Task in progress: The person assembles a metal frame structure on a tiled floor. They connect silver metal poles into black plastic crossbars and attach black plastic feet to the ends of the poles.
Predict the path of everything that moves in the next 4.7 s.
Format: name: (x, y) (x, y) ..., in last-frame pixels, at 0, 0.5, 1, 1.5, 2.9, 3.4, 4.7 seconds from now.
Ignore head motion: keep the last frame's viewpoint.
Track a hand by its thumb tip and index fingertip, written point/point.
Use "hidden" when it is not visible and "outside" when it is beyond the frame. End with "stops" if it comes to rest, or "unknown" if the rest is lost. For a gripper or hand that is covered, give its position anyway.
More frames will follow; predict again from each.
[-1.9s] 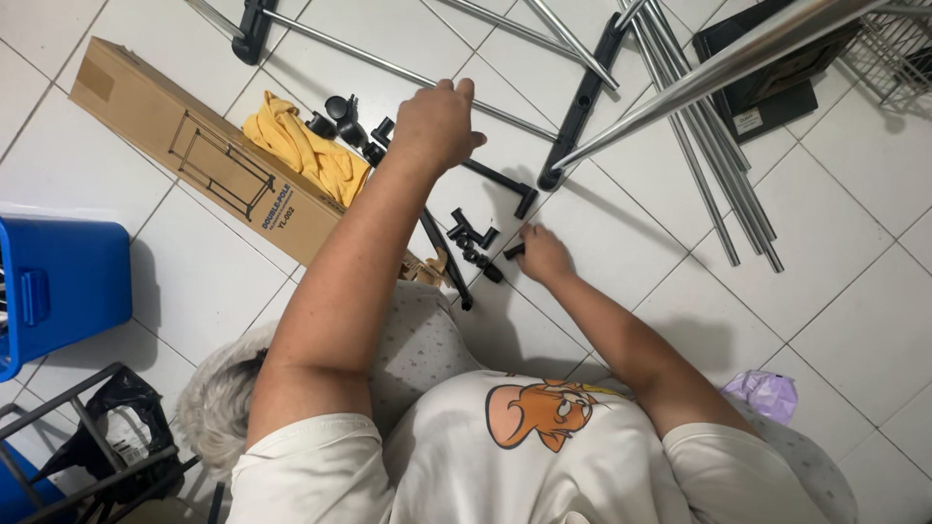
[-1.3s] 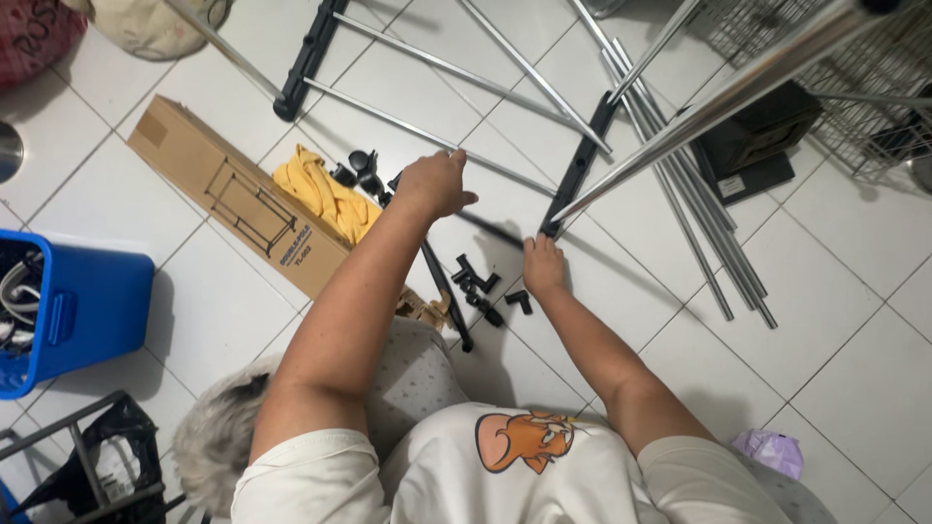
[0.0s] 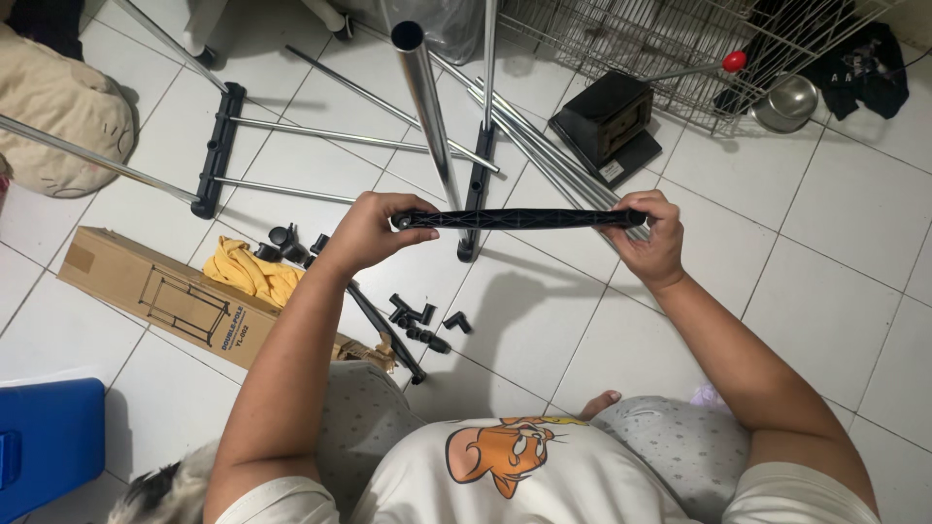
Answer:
black plastic crossbar: (521, 218) (535, 228) outside outside outside outside outside
metal rack frame with black base bars: (347, 164) (347, 164) (346, 165) (347, 177) (357, 185) (357, 186) (354, 196)
left hand: (435, 237)/(435, 218) (528, 218)/(509, 184) (453, 83)/(431, 20) (458, 90)/(450, 53) (406, 169)/(389, 120) (362, 199)/(341, 156) (419, 160)/(278, 172)
right hand: (595, 223)/(631, 203) (548, 267)/(545, 249) outside outside outside outside outside

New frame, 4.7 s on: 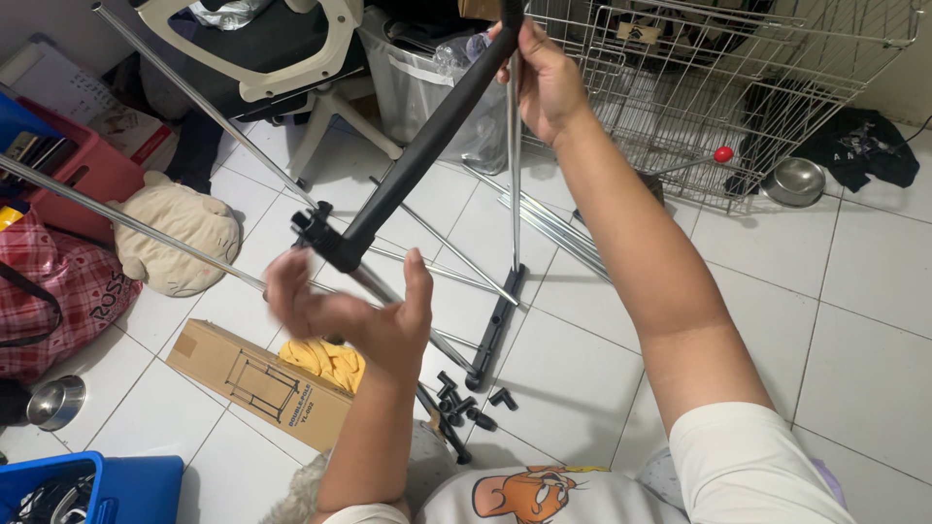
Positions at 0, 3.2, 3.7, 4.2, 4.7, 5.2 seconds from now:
black plastic crossbar: (430, 146) (338, 231) (425, 199) (550, 134) (646, 124) (581, 130)
metal rack frame with black base bars: (400, 288) (365, 312) (392, 279) (402, 260) (419, 260) (418, 268)
left hand: (415, 253)/(318, 263) (297, 332)/(285, 288) (444, 289)/(434, 281) (503, 241)/(486, 207) (259, 261)/(194, 277) (229, 272)/(221, 268)

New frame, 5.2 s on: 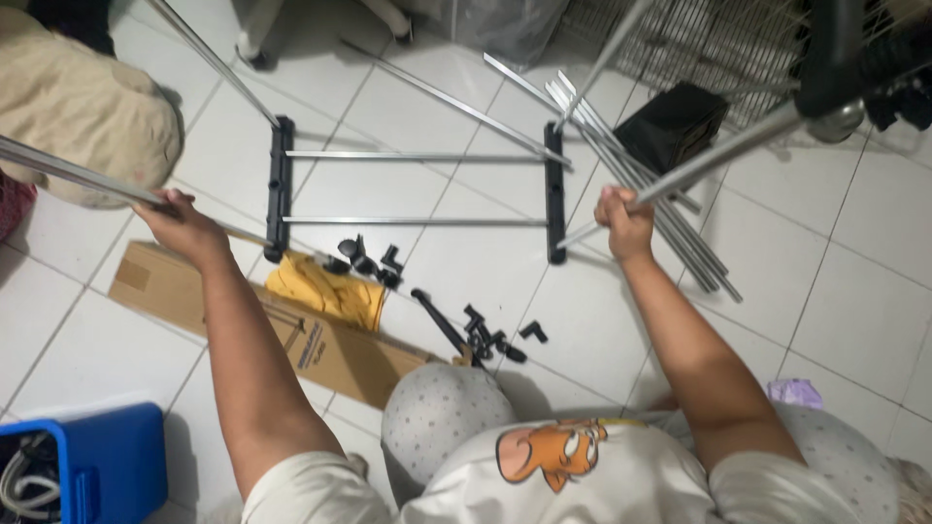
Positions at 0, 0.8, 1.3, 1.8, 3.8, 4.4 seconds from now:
black plastic crossbar: (837, 41) outside (879, 10) (815, 27) (815, 45) (740, 50)
metal rack frame with black base bars: (418, 189) (407, 196) (413, 206) (407, 207) (432, 191) (430, 207)
left hand: (175, 190)/(161, 185) (529, 261)/(520, 225) (527, 267)/(532, 238) (536, 223)/(525, 198) unknown
right hand: (608, 187)/(610, 215) outside outside outside/(620, 18) (655, 197)/(657, 210) (572, 248)/(572, 243)

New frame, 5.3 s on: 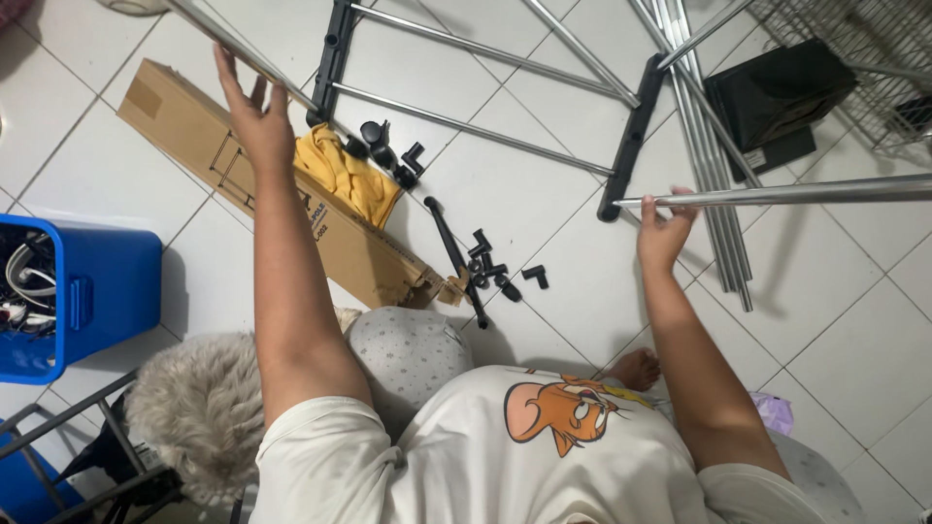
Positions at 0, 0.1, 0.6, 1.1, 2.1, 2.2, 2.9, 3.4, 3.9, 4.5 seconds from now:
black plastic crossbar: (456, 259) (456, 259) (461, 264) (441, 255) (447, 212) (468, 183) (540, 173) (541, 221) (537, 213) (543, 188)
long cardboard box: (248, 178) (248, 178) (248, 178) (248, 178) (248, 178) (248, 178) (265, 196) (232, 187) (168, 184) (168, 184)
bunch of black caster wheels: (384, 151) (384, 151) (384, 151) (384, 151) (384, 151) (384, 151) (384, 151) (384, 151) (384, 151) (440, 197)
bunch of black plastic elbow connectors: (495, 269) (495, 269) (495, 269) (504, 269) (532, 221) (535, 208) (536, 234) stops
left hand: (282, 90)/(219, 52) (307, 109)/(254, 76) (418, 235)/(454, 223) (413, 222)/(421, 213) (391, 208)/(399, 196) (419, 216)/(424, 199) (436, 279)/(443, 237) (376, 273)/(380, 269) (371, 213)/(357, 170) (467, 226)/(452, 180)
right hand: (642, 200)/(667, 196) (620, 215)/(649, 210) (518, 289)/(510, 257) (503, 298)/(477, 279) (507, 273)/(495, 245) (504, 255)/(504, 217) (549, 220)/(555, 213) (557, 245)/(559, 240) (550, 239)/(551, 223) (547, 222)/(549, 203)

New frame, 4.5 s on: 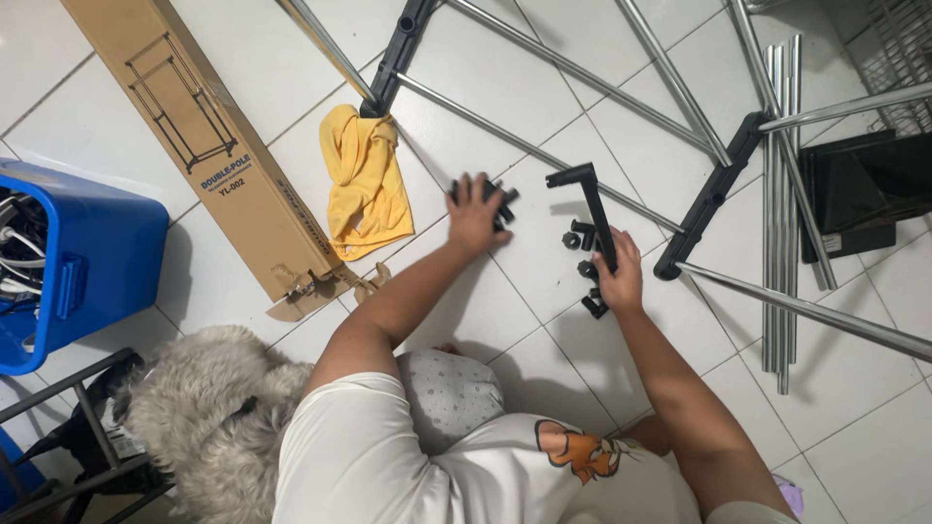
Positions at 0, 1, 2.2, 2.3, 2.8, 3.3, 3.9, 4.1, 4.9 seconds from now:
black plastic crossbar: (600, 221) (577, 226) (563, 202) (570, 199) (625, 215) (716, 256) (457, 126) outside outside
metal rack frame with black base bars: (561, 119) (561, 119) (561, 119) (561, 119) (577, 148) (562, 183) (573, 253) (558, 239) (565, 275)
long cardboard box: (201, 131) (206, 148) (192, 198) (201, 194) (209, 242) stops
bunch of black caster wheels: (485, 204) (541, 282) stops
left hand: (509, 242)/(503, 191) (215, 189)/(283, 161) (240, 224)/(285, 223) (288, 216)/(277, 229) outside (256, 97)/(265, 87) (252, 299)/(245, 264) (251, 301)/(242, 257) (140, 477)/(67, 371)
right hand: (595, 256)/(601, 237) (583, 258)/(585, 241) (558, 245)/(556, 234) (564, 247)/(563, 231) (627, 259)/(613, 242) (693, 312)/(693, 277) (410, 100)/outside outside (54, 19)/outside

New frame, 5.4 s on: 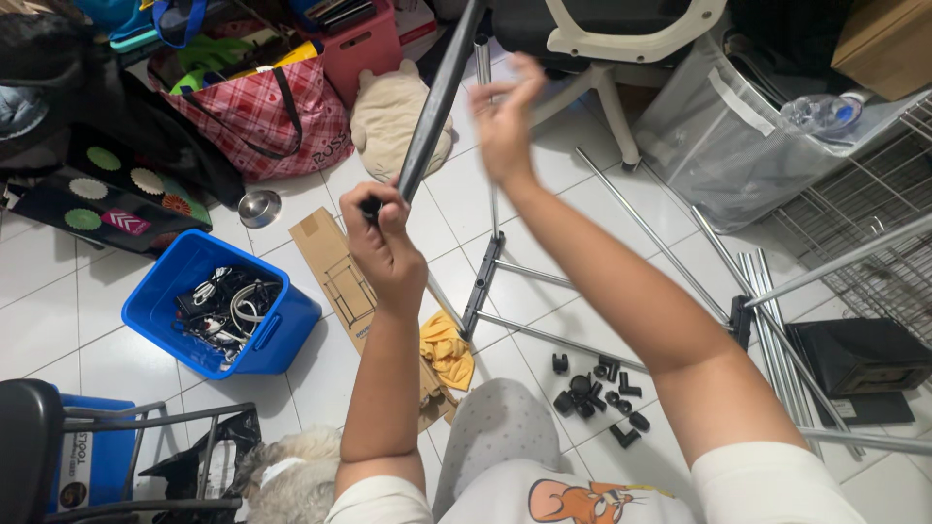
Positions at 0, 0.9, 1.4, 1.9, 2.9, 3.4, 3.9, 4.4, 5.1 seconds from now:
black plastic crossbar: (440, 99) (450, 114) (440, 114) (439, 114) (430, 115) (412, 88) (413, 93) (386, 137) (310, 138)
metal rack frame with black base bars: (594, 317) (591, 292) (595, 291) (591, 288) (565, 280) (547, 267) (570, 293) (575, 360) (568, 325)
left hand: (389, 200)/(390, 197) (393, 197)/(398, 196) (388, 200)/(393, 200) (384, 198)/(390, 200) (374, 194)/(376, 197) (389, 197)/(384, 195) (374, 185)/(375, 183) (363, 225)/(296, 199) (288, 197)/(260, 180)
right hand: (469, 97)/(500, 56) (485, 57)/(472, 42) (473, 53)/(473, 40) (488, 58)/(458, 22) outside/(472, 16) unknown

